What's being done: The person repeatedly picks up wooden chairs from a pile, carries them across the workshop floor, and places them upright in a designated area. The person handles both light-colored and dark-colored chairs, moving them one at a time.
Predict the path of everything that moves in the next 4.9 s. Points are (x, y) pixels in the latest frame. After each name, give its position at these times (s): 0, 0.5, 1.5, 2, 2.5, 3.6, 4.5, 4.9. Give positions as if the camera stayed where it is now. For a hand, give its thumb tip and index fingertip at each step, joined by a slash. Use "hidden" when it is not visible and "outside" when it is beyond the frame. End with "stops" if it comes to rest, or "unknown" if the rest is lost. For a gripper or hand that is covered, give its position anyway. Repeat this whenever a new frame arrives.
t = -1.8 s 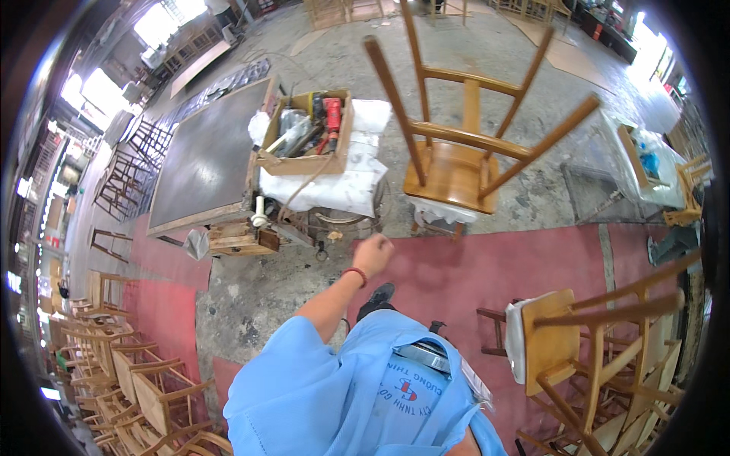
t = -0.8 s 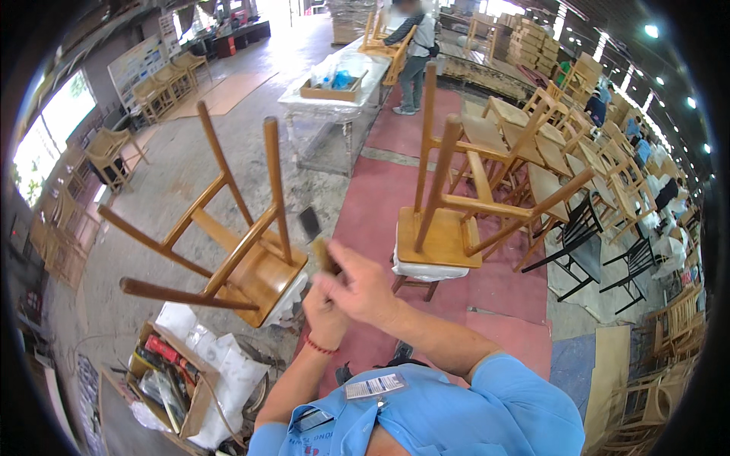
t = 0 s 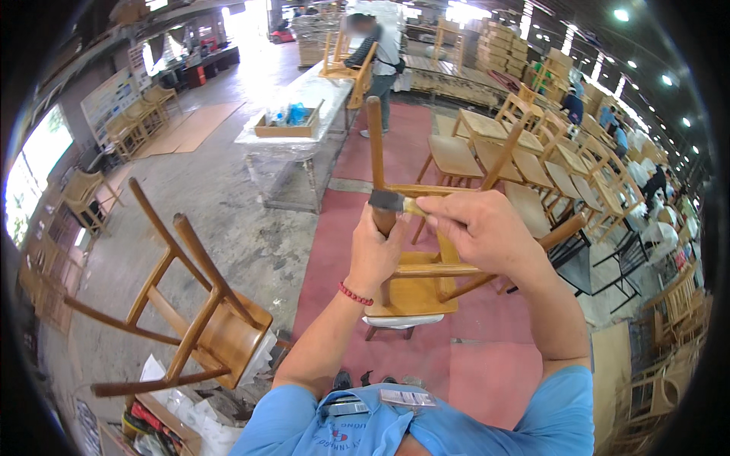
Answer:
small brush with wooden handle: (400, 204) (592, 210) (597, 204) (523, 128) (529, 132) (399, 92) (404, 85) (215, 283)
left hand: (407, 214)/(393, 214) (405, 224)/(393, 221) (406, 233)/(392, 229) (397, 271)/(385, 253) (400, 274)/(391, 255) (428, 246)/(417, 235) (317, 410)/(310, 411) outside
right hand: (441, 217)/(426, 201) (598, 234)/(599, 223) (601, 222)/(601, 215) (533, 137)/(532, 136) (540, 140)/(539, 139) (409, 99)/(407, 96) (412, 85)/(410, 81) (258, 303)/(244, 277)

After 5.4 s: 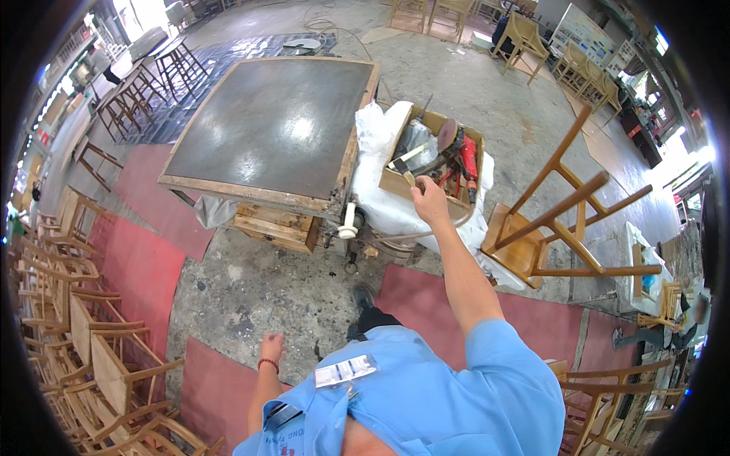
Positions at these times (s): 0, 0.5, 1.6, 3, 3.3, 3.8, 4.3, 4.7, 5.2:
brown wooden bar stool: (95, 160) (95, 160) (95, 160) (95, 160) (95, 160) (96, 163) (102, 153) (106, 137) (110, 114)
left hand: (281, 334)/(280, 335) (256, 349)/(258, 350) (128, 255)/(130, 260) (99, 202)/(100, 204) (83, 172)/(84, 176) (84, 159)/(85, 162) (88, 141)/(90, 144) (87, 126)/(90, 128) (100, 109)/(106, 105)
right hand: (414, 189)/(418, 182) (401, 185)/(411, 174) (141, 186)/(146, 188) (113, 139)/(115, 140) (99, 153)/(102, 156) (97, 154)/(98, 161) (109, 151)/(108, 157) (108, 141)/(114, 146) (89, 145)/(95, 145)

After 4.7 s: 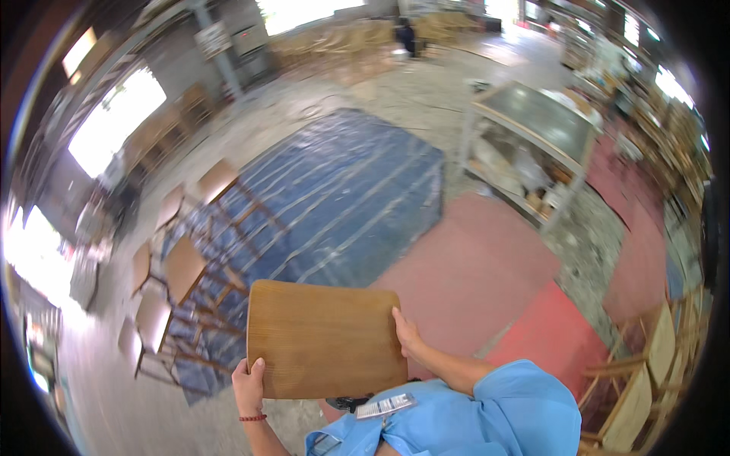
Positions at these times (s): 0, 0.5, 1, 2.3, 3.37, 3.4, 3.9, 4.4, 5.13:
brown wooden bar stool: (325, 340) (509, 162) (568, 118) (581, 75) (549, 71) (550, 70) (555, 76) (553, 75) (550, 74)
left hand: (261, 360)/(262, 362) (446, 186)/(439, 178) (519, 109)/(518, 112) (576, 93)/(573, 88) (553, 71)/(546, 68) (556, 75)/(548, 72) (565, 87)/(559, 82) (578, 82)/(572, 77) (553, 39)/(544, 34)
right hand: (395, 307)/(393, 313) (580, 189)/(570, 191) (619, 155)/(612, 155) (635, 108)/(631, 107) (598, 168)/(597, 172) (600, 174)/(599, 179) (601, 193)/(600, 194) (611, 198)/(609, 202) (601, 165)/(602, 170)

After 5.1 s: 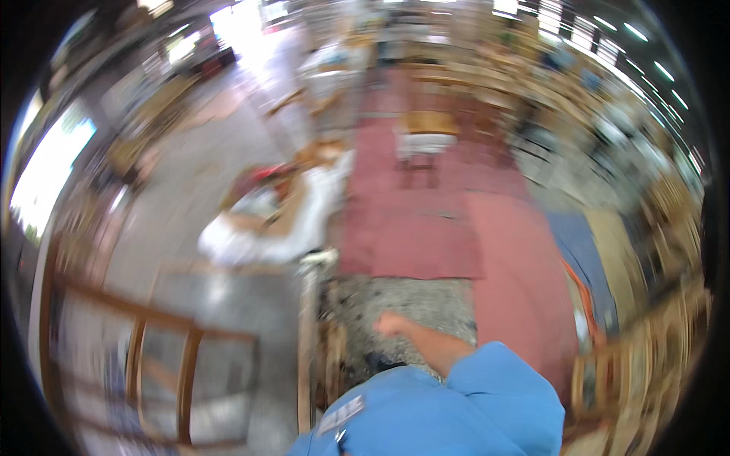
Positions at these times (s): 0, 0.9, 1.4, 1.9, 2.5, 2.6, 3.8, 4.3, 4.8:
brown wooden bar stool: (131, 348) (127, 380) (111, 366) (128, 360) (132, 360) (123, 367) (113, 364) (281, 244) (538, 201)
right hand: (368, 328)/(377, 327) (56, 207)/(60, 227) (54, 236)/(63, 243) (276, 325)/(274, 320) (482, 308)/(477, 304) (466, 294)/(461, 291) (277, 267)/(266, 263) (309, 114)/(272, 135) (551, 209)/(534, 211)

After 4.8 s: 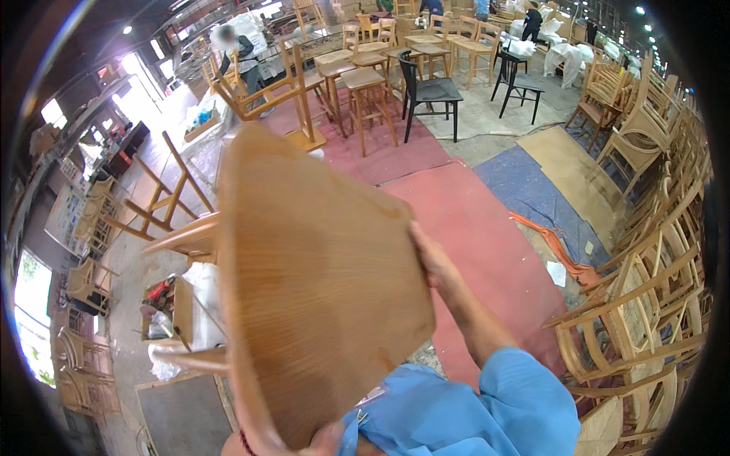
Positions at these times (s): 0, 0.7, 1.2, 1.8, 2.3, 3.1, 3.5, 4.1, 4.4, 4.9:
brown wooden bar stool: (319, 285) (434, 153) (427, 128) (389, 127) (392, 141) (388, 146) (388, 143) (420, 113) (423, 93) (454, 73)
black spindle-back chair: (430, 93) (430, 93) (430, 93) (430, 93) (429, 93) (493, 138) (517, 175) (517, 157) stops
left hand: (341, 424)/(280, 330) (391, 154)/(397, 147) (383, 125)/(385, 128) (353, 146)/(357, 155) (363, 155)/(365, 163) (360, 157)/(363, 167) (362, 145)/(361, 153) (396, 114)/(391, 119) (400, 91)/(398, 98) (428, 65)/(427, 69)
right hand: (413, 226)/(395, 234) (521, 195)/(515, 198) (480, 143)/(479, 150) (415, 112)/(420, 120) (409, 79)/(414, 74) (512, 113)/(507, 113) (525, 156)/(528, 159) (437, 107)/(440, 117) (444, 86)/(445, 92) (481, 80)/(481, 86)

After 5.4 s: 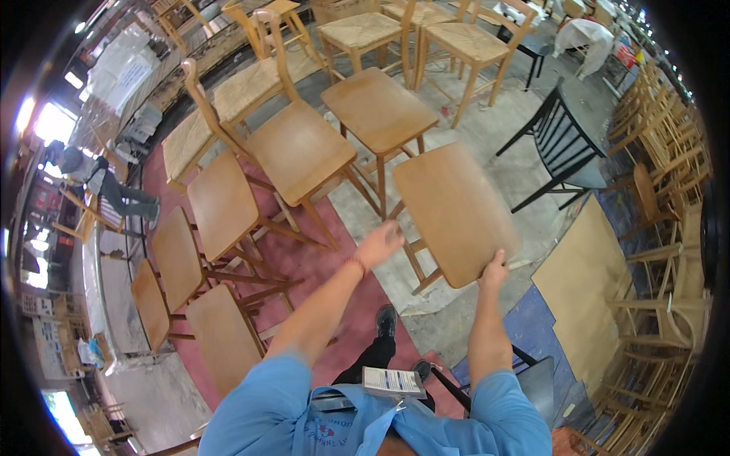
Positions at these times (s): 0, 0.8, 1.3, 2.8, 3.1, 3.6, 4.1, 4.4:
black spindle-back chair: (527, 385) (527, 385) (527, 385) (518, 409) (527, 431) (531, 433) (533, 395) (343, 325)
brown wooden bar stool: (226, 336) (226, 336) (234, 337) (355, 318) (355, 318) (355, 318) (355, 318) hidden
left hand: (398, 243)/(390, 230) (253, 405)/(254, 407) (220, 345)/(226, 343) (344, 426)/(344, 420) (390, 427)/(386, 427) (473, 437)/(469, 440) unknown
right hand: (502, 249)/(498, 253) (390, 327)/(387, 331) (280, 363)/(286, 364) outside outside unknown

